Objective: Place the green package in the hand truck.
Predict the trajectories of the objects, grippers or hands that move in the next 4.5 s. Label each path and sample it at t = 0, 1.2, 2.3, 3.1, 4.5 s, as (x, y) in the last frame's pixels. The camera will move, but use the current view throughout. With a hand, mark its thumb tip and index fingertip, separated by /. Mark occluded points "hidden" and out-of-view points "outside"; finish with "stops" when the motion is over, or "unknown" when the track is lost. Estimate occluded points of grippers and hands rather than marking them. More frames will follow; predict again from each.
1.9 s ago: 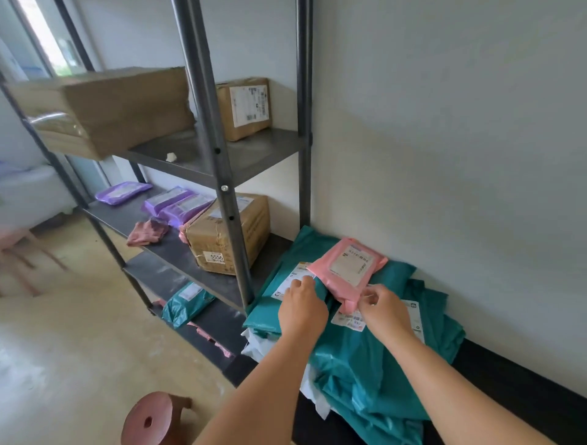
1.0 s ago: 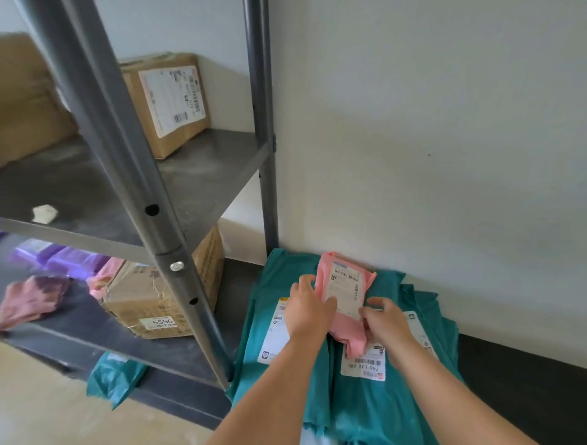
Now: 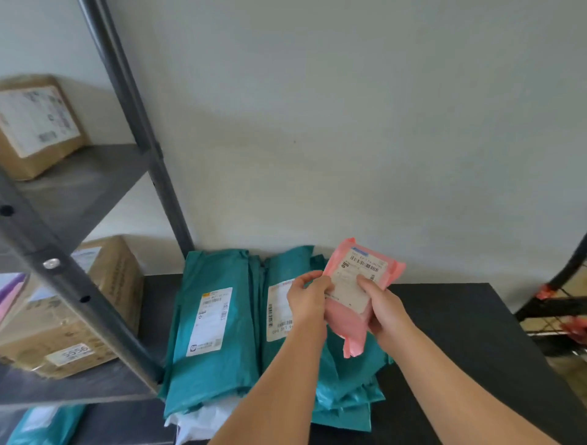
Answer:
pink mailer package: (356, 289) outside outside outside outside
left hand: (330, 289)/(326, 277) outside outside outside outside
right hand: (356, 280)/(354, 280) outside outside outside outside

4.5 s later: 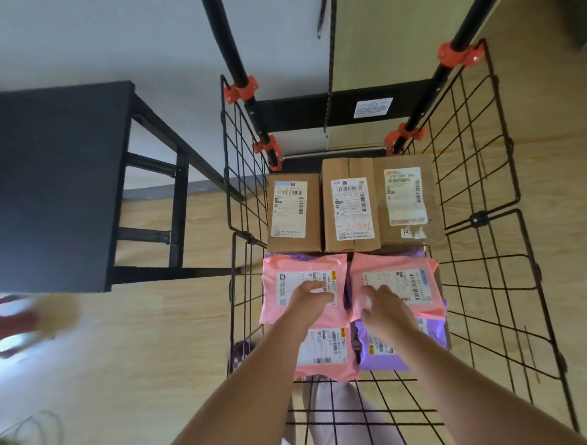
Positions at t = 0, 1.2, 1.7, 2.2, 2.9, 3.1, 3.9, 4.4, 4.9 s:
left hand: (331, 297)/(326, 284) (62, 403)/(67, 362) outside outside outside outside outside outside outside
right hand: (364, 306)/(361, 292) (136, 362)/(134, 364) outside outside outside outside outside outside outside

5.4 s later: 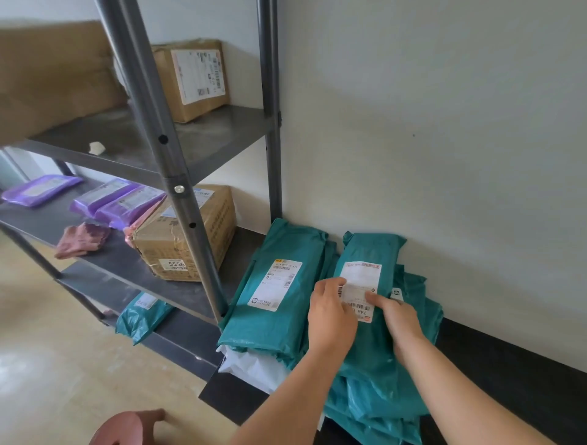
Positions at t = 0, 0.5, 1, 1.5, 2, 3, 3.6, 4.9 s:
narrow green mailer package: (367, 301) (410, 320) outside outside hidden hidden outside outside
left hand: (339, 302)/(343, 278) (395, 285)/(377, 290) (580, 403)/(549, 398) outside unknown
right hand: (363, 296)/(365, 298) (419, 322)/(417, 310) outside outside unknown

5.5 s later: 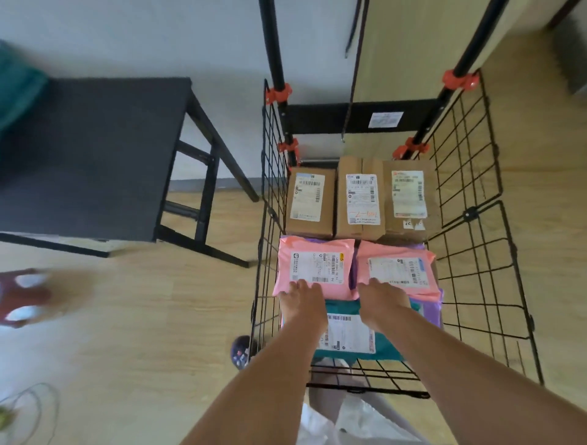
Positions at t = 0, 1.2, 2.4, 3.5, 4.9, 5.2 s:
left hand: (313, 317)/(312, 290) (29, 412)/(31, 377) outside outside outside outside
right hand: (371, 305)/(361, 291) (94, 353)/(97, 348) outside outside outside outside

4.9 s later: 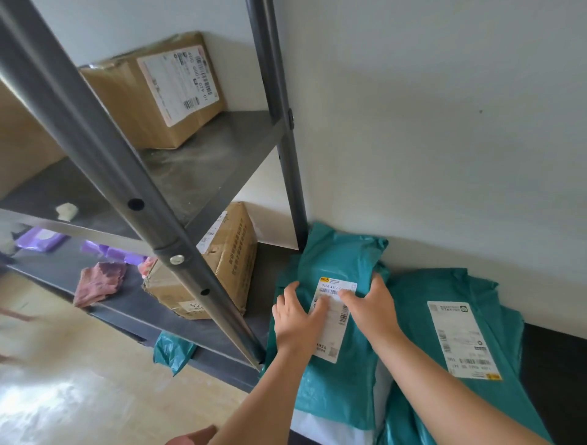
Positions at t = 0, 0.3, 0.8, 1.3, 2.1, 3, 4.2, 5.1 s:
wide green mailer package: (335, 321) (347, 349) outside outside hidden hidden hidden hidden
left hand: (322, 293)/(296, 280) (330, 311)/(308, 294) (365, 396)/(349, 364) outside unknown
right hand: (343, 291)/(350, 280) (365, 315)/(366, 304) (440, 441)/(441, 423) outside unknown

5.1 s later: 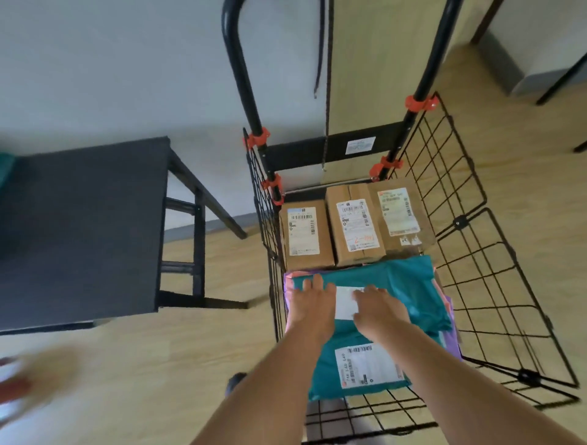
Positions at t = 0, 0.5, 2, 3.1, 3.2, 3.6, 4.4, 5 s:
left hand: (317, 317)/(324, 287) (211, 313)/(219, 276) outside outside outside outside outside outside
right hand: (362, 311)/(354, 295) (270, 293)/(266, 281) outside outside outside outside outside outside

